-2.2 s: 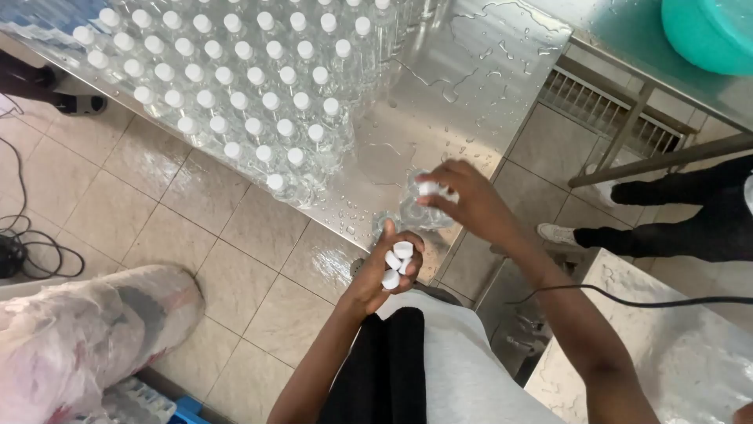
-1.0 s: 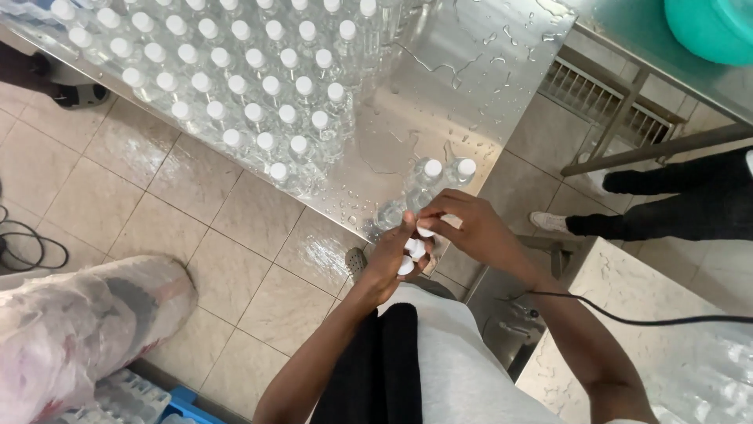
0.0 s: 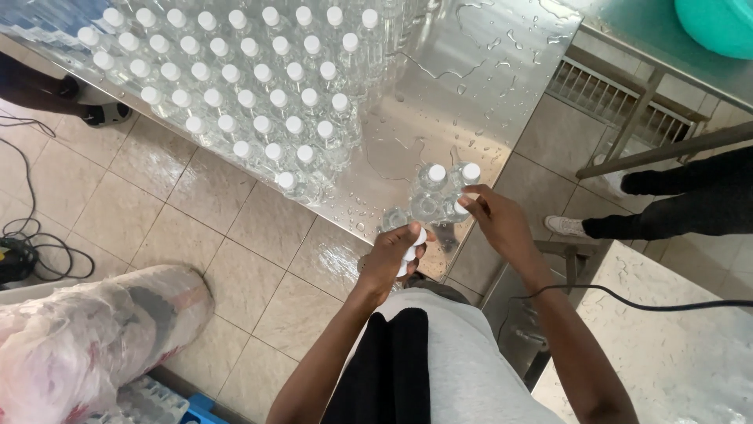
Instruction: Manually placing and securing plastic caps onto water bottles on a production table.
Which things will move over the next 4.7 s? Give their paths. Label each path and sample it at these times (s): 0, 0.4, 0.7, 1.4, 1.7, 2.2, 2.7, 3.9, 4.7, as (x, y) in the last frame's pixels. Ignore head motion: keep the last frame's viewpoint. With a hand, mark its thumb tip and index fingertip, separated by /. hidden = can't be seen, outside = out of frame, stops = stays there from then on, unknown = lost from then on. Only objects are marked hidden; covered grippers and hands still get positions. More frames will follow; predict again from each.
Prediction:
handful of white caps: (411, 250) (414, 258) (376, 258) (388, 238) (389, 233) hidden hidden hidden hidden
white bottle cap: hidden (429, 235) (427, 210) (420, 206) (422, 206) (424, 196) stops
left hand: (416, 224)/(429, 239) (425, 230)/(433, 251) (383, 244)/(394, 231) (409, 233)/(399, 214) (412, 226)/(404, 203) (393, 222)/(404, 205) (396, 219)/(402, 204) (547, 382)/(545, 369) outside
right hand: (465, 201)/(463, 193) (426, 247)/(424, 227) (429, 219)/(425, 203) (425, 202)/(423, 201) (425, 200)/(423, 200) (408, 229)/(404, 247) (402, 227)/(395, 244) outside outside

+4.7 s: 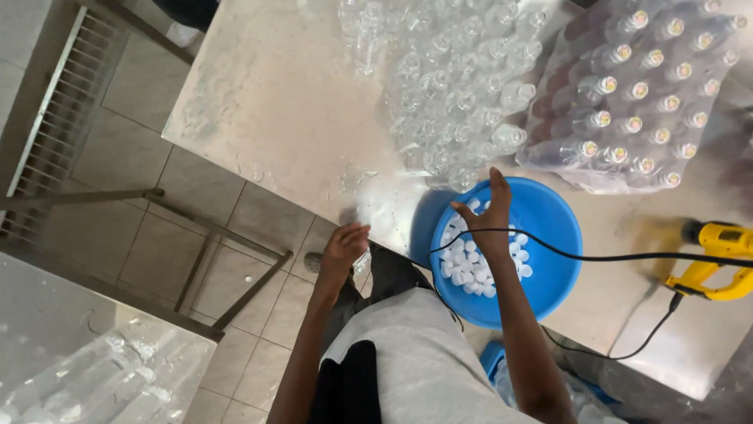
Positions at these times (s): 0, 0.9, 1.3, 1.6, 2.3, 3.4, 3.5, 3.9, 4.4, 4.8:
bunch of four clear bottles: hidden (452, 159) (449, 163) (448, 167) (387, 215) (132, 396) (133, 396) (107, 405) (73, 392) (79, 398)
left hand: (366, 246)/(358, 223) (434, 179)/(405, 125) (423, 184)/(418, 123) (427, 194)/(419, 128) (382, 250)/(358, 189) (167, 387)/outside (174, 383)/outside (155, 397)/outside (123, 384)/outside (146, 375)/(86, 419)
right hand: (452, 203)/(494, 169) (463, 223)/(494, 166) (440, 189)/(489, 158) (441, 201)/(482, 156) (391, 263)/(369, 203) (166, 392)/(104, 372) (168, 395)/(93, 366) (135, 414)/(64, 375) (108, 400)/(35, 358) (172, 354)/(150, 325)

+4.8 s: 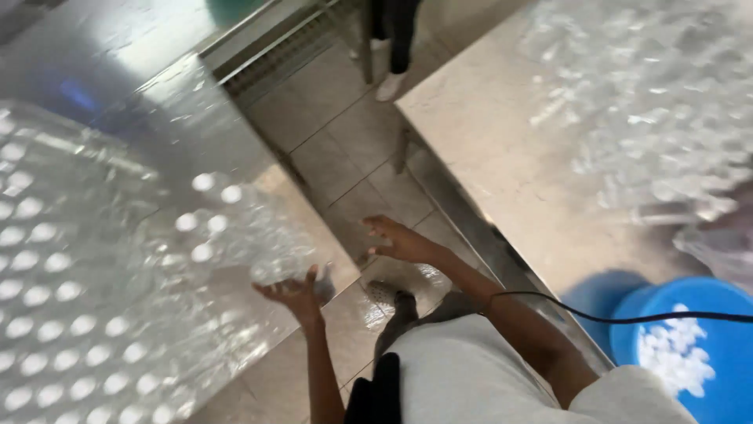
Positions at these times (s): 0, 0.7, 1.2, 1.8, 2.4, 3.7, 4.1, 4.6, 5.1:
handful of white caps: hidden hidden hidden (704, 334) (549, 280) (278, 364) (224, 307) (219, 274) (232, 300)
left hand: (313, 270)/(252, 282) (596, 286)/(593, 274) (619, 329)/(622, 321) (647, 326)/(645, 322) (551, 257)/(561, 248) (252, 371)/(269, 355) (223, 295)/(215, 285) (230, 258)/(216, 248) (226, 252)/(232, 249)
right hand: (369, 251)/(360, 221) (691, 347)/(716, 351) (648, 314)/(666, 306) (703, 332)/(725, 332) (540, 284)/(540, 283) (248, 245)/(227, 230) (241, 234)/(236, 229) (244, 235)/(238, 232) (238, 239)/(235, 229)

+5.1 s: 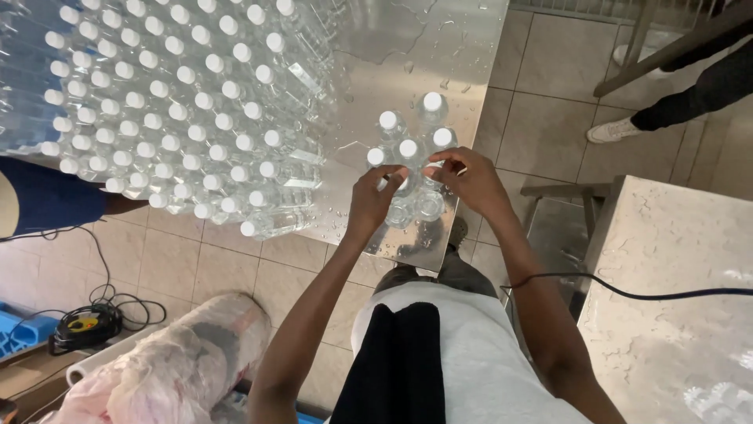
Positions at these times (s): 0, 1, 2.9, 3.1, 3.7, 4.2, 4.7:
handful of white caps: (379, 214) (358, 274) hidden hidden hidden hidden hidden
white bottle cap: hidden (369, 261) (428, 211) stops
clear water bottle: hidden hidden hidden outside (554, 304) (377, 308) (331, 286)
left hand: (405, 169)/(406, 166) (360, 248)/(391, 245) unknown
right hand: (427, 175)/(430, 161) (370, 268)/(375, 249) outside outside (531, 316)/(569, 301) (375, 307)/(385, 268) (339, 295)/(345, 250)

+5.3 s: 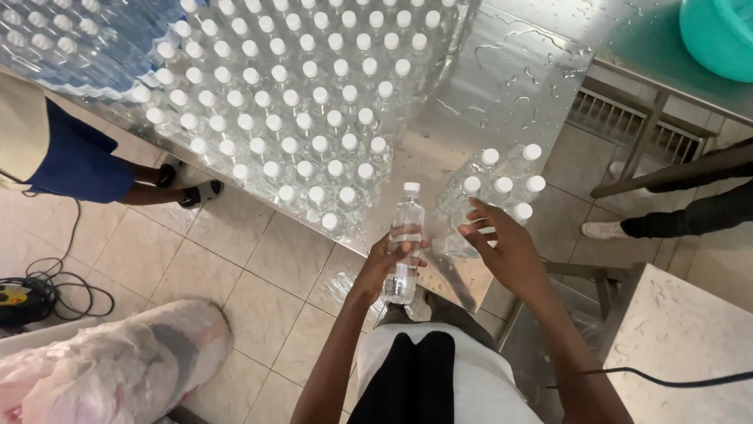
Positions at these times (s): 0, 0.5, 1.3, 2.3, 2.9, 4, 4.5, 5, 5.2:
clear water bottle: (405, 244) (427, 245) (406, 288) (389, 136) (390, 131) hidden hidden hidden hidden
clear water bottle: (459, 199) (459, 199) (459, 199) (457, 199) (429, 179) (436, 220) (444, 248) (453, 140) (431, 126)
left hand: (410, 243)/(418, 230) (427, 250)/(438, 231) (411, 298)/(432, 286) (451, 215)/(448, 176) (435, 188)/(434, 177) (436, 249)/(443, 222) (438, 270)/(449, 236) (456, 179)/(423, 144) (427, 229)/(425, 192)
right hand: (464, 228)/(473, 201) (457, 191)/(435, 183) (445, 237)/(458, 243) (379, 132)/(383, 115) (543, 166)/(530, 157) (455, 177)/(474, 185) (484, 189)/(492, 210) (454, 121)/(457, 119) (429, 109)/(436, 99)

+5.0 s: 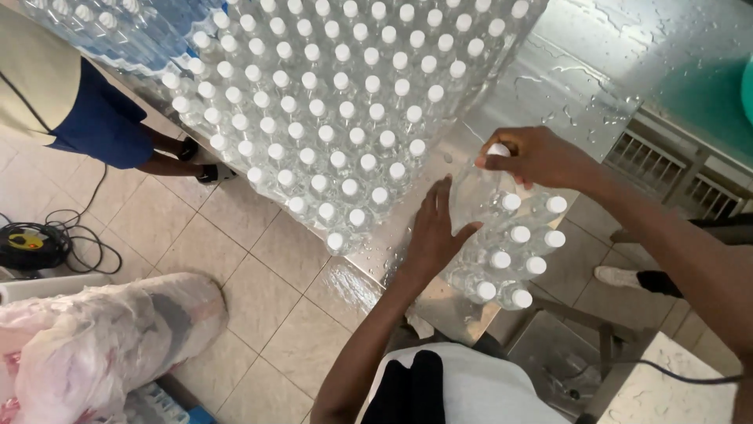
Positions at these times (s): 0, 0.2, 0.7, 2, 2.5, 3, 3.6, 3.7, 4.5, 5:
clear water bottle: (480, 186) (460, 161) hidden hidden hidden hidden hidden hidden hidden hidden
clear water bottle: (473, 283) (473, 283) (452, 272) (434, 287) (437, 326) (457, 249) (469, 130) (465, 121) (458, 113) (458, 113)
clear water bottle: (489, 259) (489, 259) (489, 259) (489, 259) (489, 259) (489, 259) (489, 259) (489, 259) (495, 260) (446, 241)
left hand: (477, 223)/(448, 179) (437, 261)/(442, 223) (463, 293)/(447, 259) (438, 304)/(455, 281) (428, 331)/(468, 339) (453, 277)/(437, 231) (493, 312)/(474, 256) (500, 306)/(475, 252) (495, 278)/(489, 241) (459, 264)/(452, 232)
right hand: (485, 165)/(488, 161) (460, 142)/(469, 130) (485, 145)/(491, 129) (487, 241)/(466, 226) (503, 290)/(509, 274) (478, 212)/(475, 222) (469, 107)/(483, 97) (458, 104)/(474, 95) (540, 220)/(533, 204) (582, 241)/(576, 228)

